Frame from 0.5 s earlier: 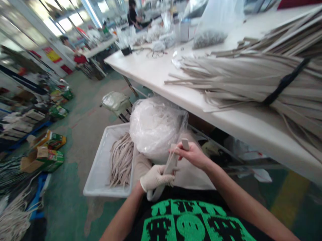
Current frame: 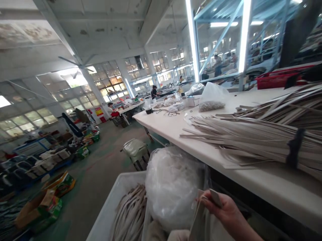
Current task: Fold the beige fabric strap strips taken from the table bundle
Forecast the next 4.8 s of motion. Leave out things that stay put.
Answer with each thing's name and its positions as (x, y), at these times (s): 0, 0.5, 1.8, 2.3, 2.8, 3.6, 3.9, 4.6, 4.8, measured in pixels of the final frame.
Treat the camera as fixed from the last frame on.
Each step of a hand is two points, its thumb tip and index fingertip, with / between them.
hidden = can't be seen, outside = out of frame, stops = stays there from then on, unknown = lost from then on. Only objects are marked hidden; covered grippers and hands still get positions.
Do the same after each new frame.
beige fabric strap: (198, 221) (161, 219) hidden hidden hidden hidden hidden hidden hidden
beige fabric strap: (216, 198) (219, 197) outside outside outside outside outside (183, 200) (180, 209)
clear plastic sleeve: hidden hidden hidden hidden hidden (161, 200) (169, 210) (172, 215) (172, 204)
right hand: (199, 200)/(200, 208) (201, 197)/(200, 196) (208, 222)/(207, 229) (206, 216)/(204, 221) (205, 218)/(204, 223) (205, 212)/(204, 219) (197, 211)/(198, 221) (171, 206)/(175, 212) (167, 213)/(172, 220)

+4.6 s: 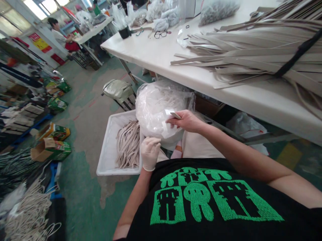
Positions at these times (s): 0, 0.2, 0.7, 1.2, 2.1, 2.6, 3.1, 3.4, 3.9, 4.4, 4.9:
beige fabric strap: (176, 116) (175, 120) (188, 103) (183, 106) (181, 94) (170, 105) (196, 141) (196, 141) (195, 142) (198, 142) (198, 142)
clear plastic sleeve: (166, 127) (167, 119) (181, 109) (173, 131) (169, 132) (147, 128) (131, 148) (144, 148) (150, 146) (150, 144) (153, 145)
left hand: (159, 144)/(160, 140) (156, 132)/(161, 120) (166, 133)/(166, 131) (159, 133)/(157, 124) (170, 155)/(173, 154) (128, 145)/(130, 148) (142, 144)/(144, 143) (155, 143)/(157, 142) (160, 143)/(161, 142) (157, 143)/(157, 145) (159, 143)/(161, 145)
right hand: (165, 122)/(168, 125) (164, 124)/(167, 129) (175, 106)/(179, 113) (170, 113)/(171, 116) (168, 96)/(170, 100) (162, 109)/(162, 113) (159, 149)/(159, 150) (159, 150)/(161, 149) (160, 148)/(163, 150) (160, 157)/(163, 157) (159, 159)/(162, 159)

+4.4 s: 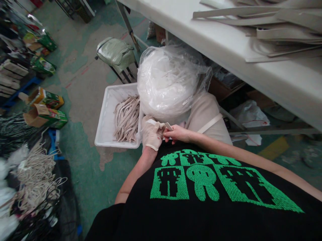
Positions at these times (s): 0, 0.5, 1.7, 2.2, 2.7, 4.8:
beige fabric strap: (206, 126) (207, 126) (158, 123) (160, 122) (155, 122) (181, 151)
clear plastic sleeve: (152, 123) (156, 123) (136, 124) (138, 124) (136, 127) (157, 145)
left hand: (160, 122)/(159, 125) (162, 122)/(164, 124) (148, 122)/(149, 121) (141, 125)/(148, 121) (153, 124)/(161, 121) (129, 122)/(129, 116)
right hand: (161, 136)/(165, 137) (160, 138)/(163, 139) (164, 125)/(159, 117) (168, 123)/(161, 112) (170, 123)/(161, 113) (219, 122)/(213, 126)

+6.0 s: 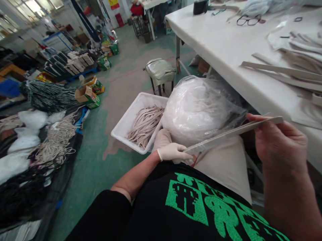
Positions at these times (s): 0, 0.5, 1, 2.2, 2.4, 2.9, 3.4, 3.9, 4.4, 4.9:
beige fabric strap: (216, 141) (168, 142) (124, 81) hidden hidden hidden hidden hidden hidden hidden
clear plastic sleeve: (204, 146) (163, 142) (124, 81) hidden hidden hidden hidden hidden hidden hidden
clear plastic sleeve: hidden hidden hidden hidden hidden hidden (187, 116) (189, 122) (187, 131) (187, 129)
left hand: (195, 160)/(189, 161) (139, 130)/(141, 130) (134, 101)/(125, 90) (196, 111)/(197, 105) (197, 110)/(197, 109) (192, 113)/(192, 106) (186, 120)/(188, 118) (182, 131)/(187, 130) (184, 144)/(192, 144) (172, 139)/(174, 137)
right hand: (253, 121)/(251, 119) (224, 134)/(221, 132) (220, 142)/(216, 141) (219, 141)/(215, 140) (221, 141)/(217, 140) (219, 140)/(214, 139) (220, 140)/(215, 139) (216, 140)/(212, 140) (187, 126)/(187, 131) (201, 126)/(201, 129)

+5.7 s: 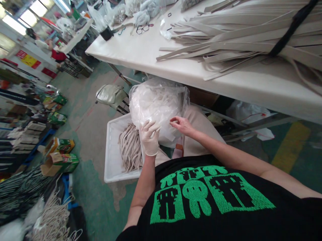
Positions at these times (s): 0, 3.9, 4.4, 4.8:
bunch of beige fabric straps: hidden (191, 165) (180, 165) (169, 164)
left hand: (158, 129)/(159, 127) (153, 143)/(154, 138) (155, 138)/(158, 131) (146, 144)/(147, 137)
right hand: (168, 123)/(170, 125) (217, 166)/(229, 162) (207, 173)/(206, 172) (179, 174)/(181, 170)

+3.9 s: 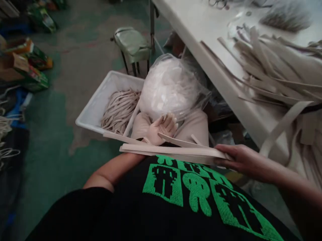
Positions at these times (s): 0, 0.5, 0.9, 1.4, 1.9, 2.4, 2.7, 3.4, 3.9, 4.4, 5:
clear plastic sleeve: hidden hidden hidden hidden hidden (114, 119) (126, 124) (96, 147) (106, 160) hidden hidden
bunch of beige fabric straps: (184, 151) (168, 147) (160, 141) (169, 141) (165, 135) (176, 128) (172, 131) (169, 131) (168, 143) stops
left hand: (161, 116)/(168, 112) (165, 113)/(173, 108) (153, 113)/(158, 108) (148, 118)/(154, 112) (158, 115)/(165, 111) (78, 100)/(86, 99) (123, 122)/(126, 122) (119, 123)/(122, 121) (125, 127)/(129, 125) stops
right hand: (210, 161)/(218, 164) (189, 164)/(186, 162) (166, 153)/(167, 151) (174, 156)/(172, 148) (167, 147)/(166, 148) (175, 131)/(177, 139) (169, 133)/(173, 140) (168, 137)/(172, 141) (171, 153)/(174, 156) (172, 152)/(175, 153) (170, 151)/(171, 153)

